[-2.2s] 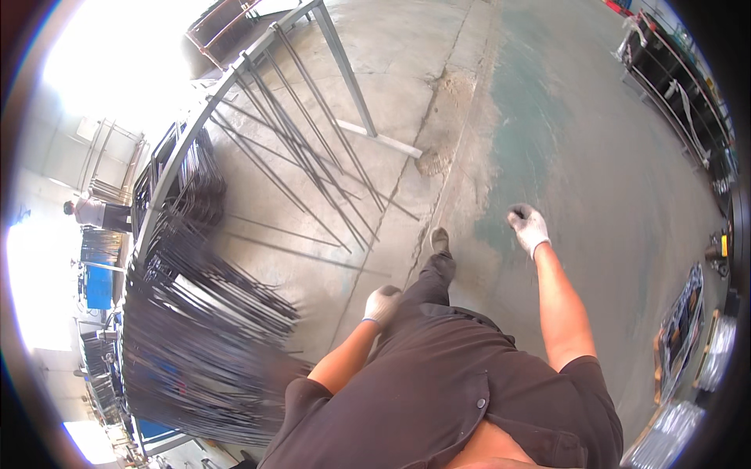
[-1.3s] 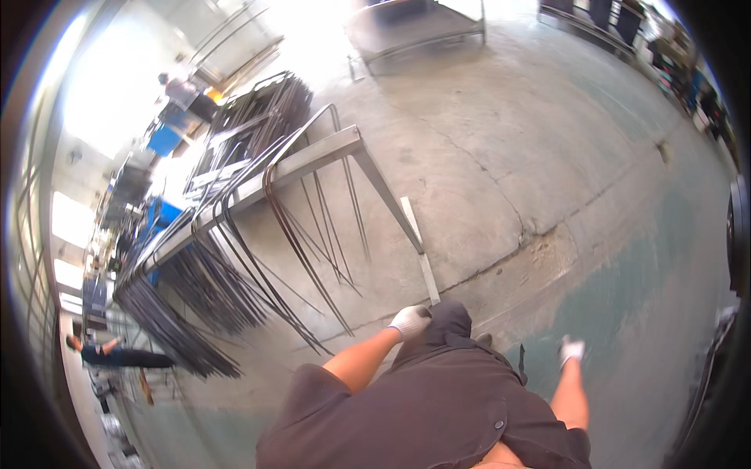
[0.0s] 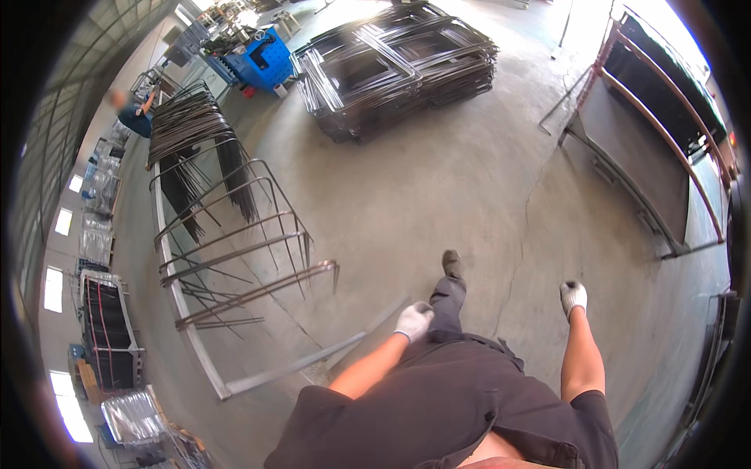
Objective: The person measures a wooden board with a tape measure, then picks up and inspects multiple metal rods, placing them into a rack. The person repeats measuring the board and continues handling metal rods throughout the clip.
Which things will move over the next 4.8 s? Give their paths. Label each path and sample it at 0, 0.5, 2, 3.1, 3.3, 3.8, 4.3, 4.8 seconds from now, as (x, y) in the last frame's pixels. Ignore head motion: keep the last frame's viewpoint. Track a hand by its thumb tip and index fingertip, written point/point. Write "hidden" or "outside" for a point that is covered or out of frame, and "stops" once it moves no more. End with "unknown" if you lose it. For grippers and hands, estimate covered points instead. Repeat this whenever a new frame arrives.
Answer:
U-shaped bent metal rod: hidden hidden (383, 107) (372, 92) (366, 99) (364, 109) stops
left hand: (432, 311)/(431, 308) (399, 178)/(398, 180) (339, 132)/(335, 133) (322, 115)/(316, 113) (313, 123)/(311, 120) (311, 136)/(308, 134) (302, 123)/(297, 122) (296, 127)/(294, 124)
right hand: (562, 286)/(564, 287) (516, 195)/(517, 200) (416, 80)/(414, 79) (414, 69)/(410, 63) (409, 69)/(406, 65) (388, 49)/(391, 58) stops

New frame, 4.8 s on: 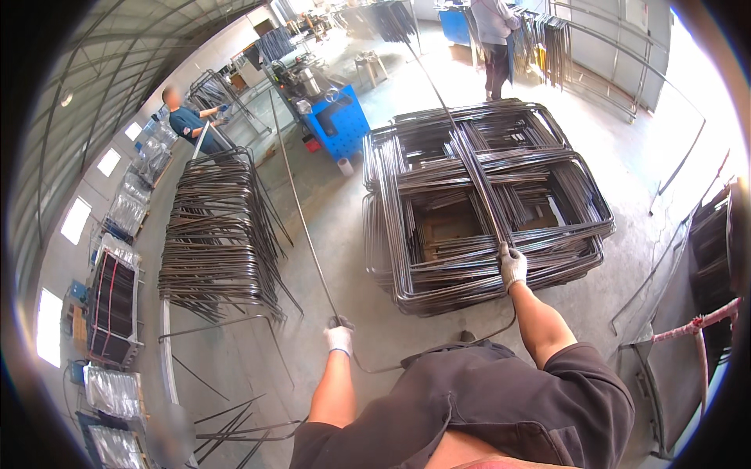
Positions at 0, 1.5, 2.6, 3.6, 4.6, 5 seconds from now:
U-shaped bent metal rod: (441, 351) (448, 335) (448, 358) (449, 300) (445, 287) (438, 305)
left hand: (342, 322)/(340, 317) (343, 301)/(338, 293) (351, 331)/(351, 332) (368, 288)/(364, 281) (382, 271)/(376, 262) (367, 287)/(367, 287)
right hand: (502, 243)/(499, 256) (511, 208)/(506, 221) (522, 269)/(516, 279) (537, 247)/(531, 253) (531, 265)/(524, 269) (521, 263)/(518, 269)

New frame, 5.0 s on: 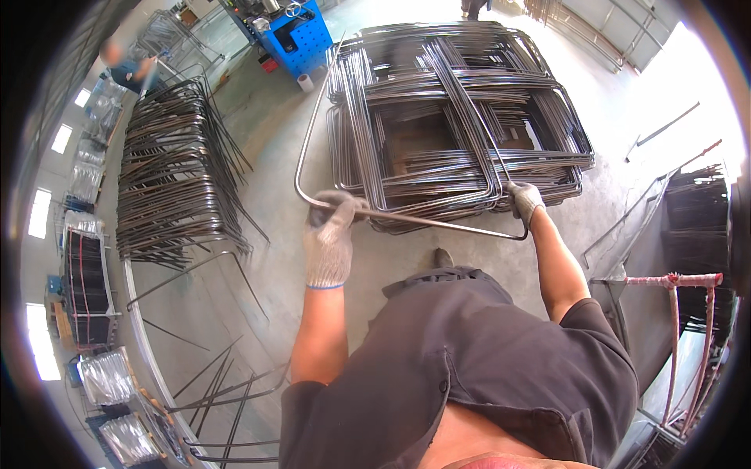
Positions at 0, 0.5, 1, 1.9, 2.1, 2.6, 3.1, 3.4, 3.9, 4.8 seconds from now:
U-shaped bent metal rod: (425, 222) (421, 264) (433, 261) (407, 305) (401, 367) outside outside outside outside outside
left hand: (350, 201)/(349, 201) (335, 258)/(337, 261) (356, 257)/(356, 260) (333, 368)/(329, 373) (358, 427)/(353, 431) outside outside outside outside outside
right hand: (508, 182)/(504, 188) (507, 177)/(505, 173) (507, 164)/(504, 157) (429, 140)/(430, 141) (389, 199)/(388, 197) outside/(359, 456) outside outside outside outside/(220, 468)

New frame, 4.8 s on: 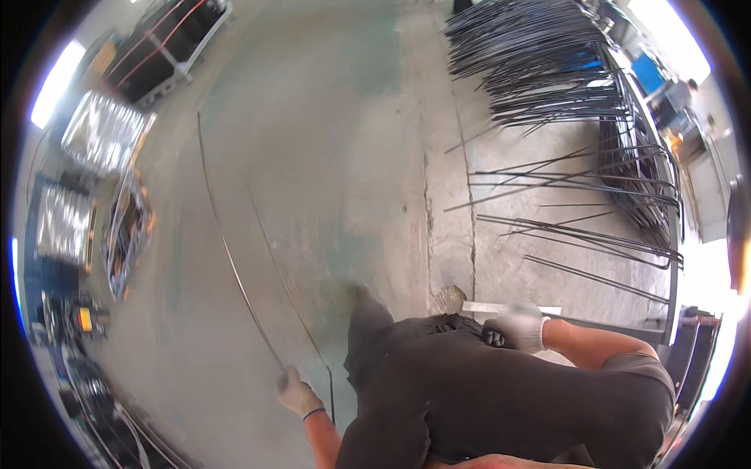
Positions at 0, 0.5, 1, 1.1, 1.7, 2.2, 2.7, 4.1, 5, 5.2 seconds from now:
U-shaped bent metal rod: (332, 410) (262, 245) (270, 106) (269, 87) (270, 35) (271, 12) outside outside outside outside
left hand: (290, 366)/(292, 370) (230, 198)/(231, 204) (254, 99)/(254, 104) (260, 81)/(260, 85) (265, 25)/(264, 28) (269, 8)/(268, 11) outside outside outside outside
right hand: (497, 348)/(488, 340) (406, 219)/(417, 215) (370, 69)/(378, 76) (361, 57)/(369, 63) (335, 1)/(336, 7) outside outside outside outside outside

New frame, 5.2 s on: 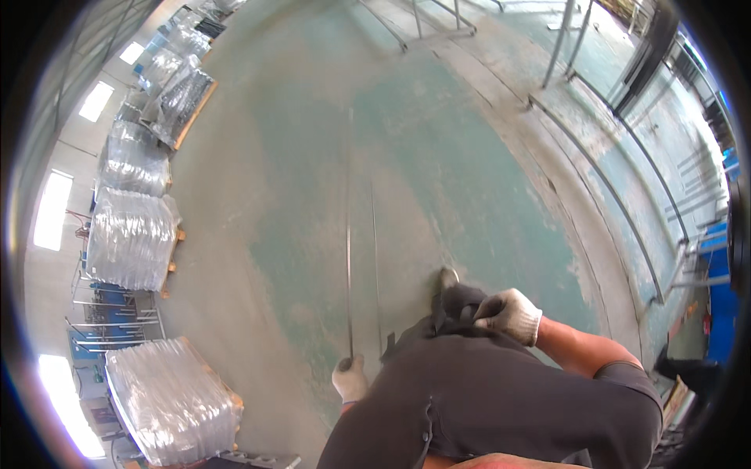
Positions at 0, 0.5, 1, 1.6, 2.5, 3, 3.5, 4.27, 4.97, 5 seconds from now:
U-shaped bent metal rod: (371, 381) (328, 236) (299, 133) (283, 60) (278, 8) outside outside outside outside outside
left hand: (355, 356)/(352, 359) (314, 210)/(311, 217) (279, 107)/(278, 112) (276, 43)/(275, 46) outside outside outside outside outside outside
right hand: (477, 327)/(478, 323) (389, 135)/(396, 140) (316, 58)/(321, 61) (304, 13)/(308, 16) outside outside outside outside outside outside

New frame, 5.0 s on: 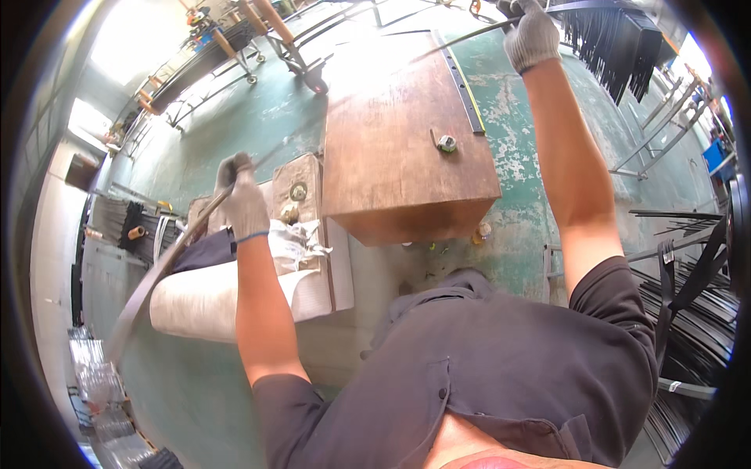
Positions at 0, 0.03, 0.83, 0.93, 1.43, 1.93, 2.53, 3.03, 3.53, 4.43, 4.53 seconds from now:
U-shaped bent metal rod: (323, 108) (328, 87) (387, 40) (388, 36) (395, 22) (328, 134) stops
silver and green tape measure: (447, 143) (447, 143) (447, 143) (447, 143) (447, 143) (444, 143) (416, 164) (392, 198) (382, 194) (391, 190) (390, 192)
left hand: (238, 159)/(242, 163) (245, 145)/(248, 149) (301, 122)/(303, 121) (303, 122)/(305, 120) (377, 162)/(376, 164) (381, 212)/(379, 213) (409, 173)/(411, 178) (396, 207)/(391, 211) (389, 213)/(381, 211) (393, 208)/(387, 205) (392, 212)/(387, 206)
right hand: outside (504, 9)/(502, 3) (509, 82)/(500, 79) (527, 94)/(514, 94) (482, 156)/(479, 156) (449, 158)/(445, 146) (421, 185)/(420, 171) (390, 213)/(392, 207) (377, 206)/(385, 206) (386, 204)/(390, 200) (387, 208)/(389, 201)

